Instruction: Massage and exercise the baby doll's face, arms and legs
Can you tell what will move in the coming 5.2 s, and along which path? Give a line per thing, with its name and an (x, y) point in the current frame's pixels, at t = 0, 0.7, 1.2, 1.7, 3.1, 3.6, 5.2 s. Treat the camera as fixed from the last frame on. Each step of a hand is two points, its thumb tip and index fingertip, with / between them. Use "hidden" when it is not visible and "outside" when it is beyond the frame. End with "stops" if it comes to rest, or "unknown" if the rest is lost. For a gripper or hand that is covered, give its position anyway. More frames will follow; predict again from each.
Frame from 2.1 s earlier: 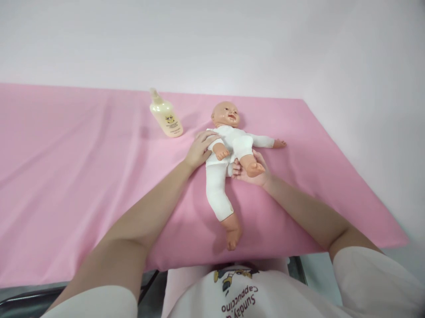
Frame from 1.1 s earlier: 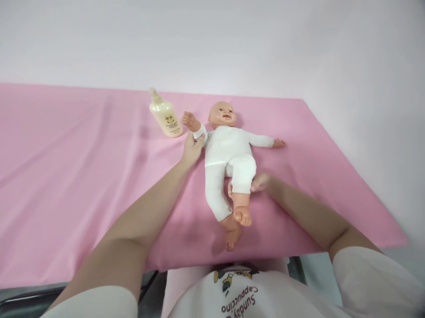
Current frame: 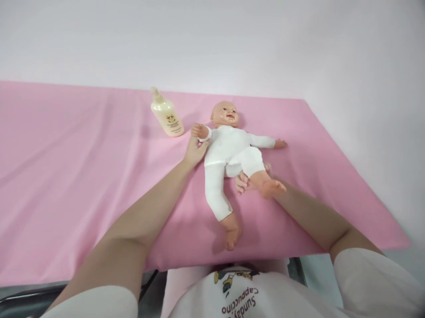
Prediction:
left hand: (209, 138)/(206, 131) (213, 147)/(223, 140) (210, 139)/(210, 133) (207, 137)/(195, 128) (214, 143)/(219, 137) (214, 143)/(221, 138) (203, 131)/(197, 126)

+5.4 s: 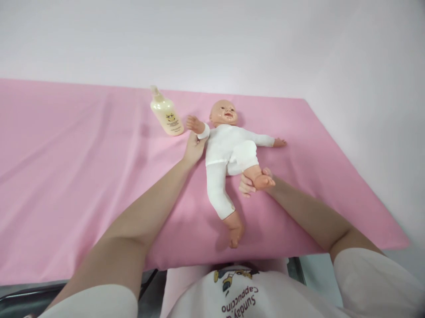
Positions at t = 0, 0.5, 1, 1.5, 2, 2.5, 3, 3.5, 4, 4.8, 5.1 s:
left hand: (207, 135)/(205, 130) (210, 142)/(218, 134) (211, 142)/(218, 134) (201, 132)/(198, 128) (198, 131)/(197, 126) (201, 132)/(200, 126) (212, 143)/(220, 136) (212, 142)/(220, 136) (207, 135)/(204, 129) (201, 131)/(195, 126) (200, 131)/(195, 127)

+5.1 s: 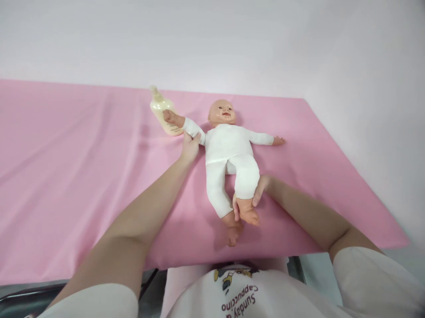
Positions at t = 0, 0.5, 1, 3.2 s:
left hand: (200, 131)/(195, 127) (205, 134)/(200, 130) (211, 144)/(218, 135) (207, 135)/(204, 131)
right hand: (260, 209)/(245, 213) (261, 187)/(244, 200) (241, 149)/(237, 163) unknown

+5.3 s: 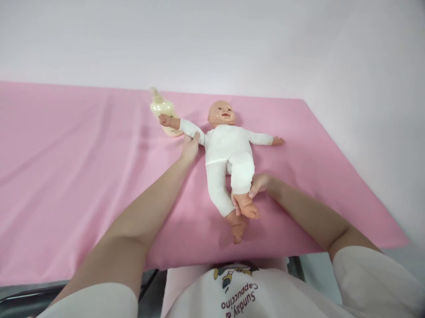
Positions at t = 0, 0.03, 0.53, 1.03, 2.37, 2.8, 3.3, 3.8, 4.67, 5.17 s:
right hand: (251, 198)/(241, 204) (252, 197)/(241, 204) (244, 149)/(243, 167) (241, 150)/(239, 166) (246, 164)/(231, 178) (244, 174)/(232, 175) (253, 168)/(249, 165) (263, 142)/(257, 140) (259, 130)/(258, 129) (257, 132)/(260, 124)

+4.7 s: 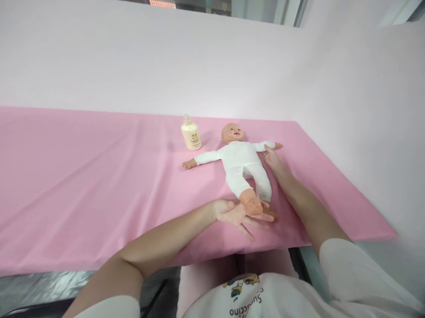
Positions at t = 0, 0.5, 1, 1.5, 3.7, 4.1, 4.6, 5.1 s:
left hand: (233, 206)/(270, 209) (237, 207)/(254, 212) (219, 164)/(221, 181) (226, 163)/(225, 179) (206, 182)/(216, 193) (219, 157)/(219, 176) (221, 158)/(222, 176) (223, 198)/(233, 208)
right hand: (262, 145)/(262, 144) (261, 146)/(263, 140) (255, 147)/(257, 140) (248, 157)/(241, 152) (257, 148)/(260, 144) (251, 151)/(251, 147) (248, 156)/(244, 148) (267, 141)/(276, 133)

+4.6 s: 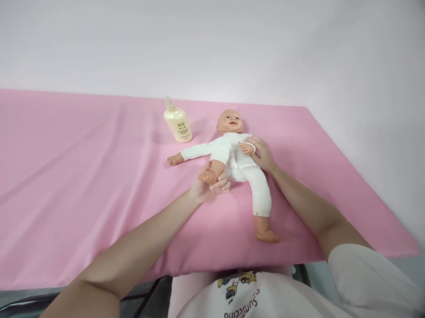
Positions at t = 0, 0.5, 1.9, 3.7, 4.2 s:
left hand: (213, 156)/(214, 179) (212, 215)/(226, 222) (198, 175)/(212, 190) (220, 223)/(234, 220) (218, 220)/(232, 222)
right hand: (248, 152)/(243, 141) (272, 133)/(283, 123) unknown

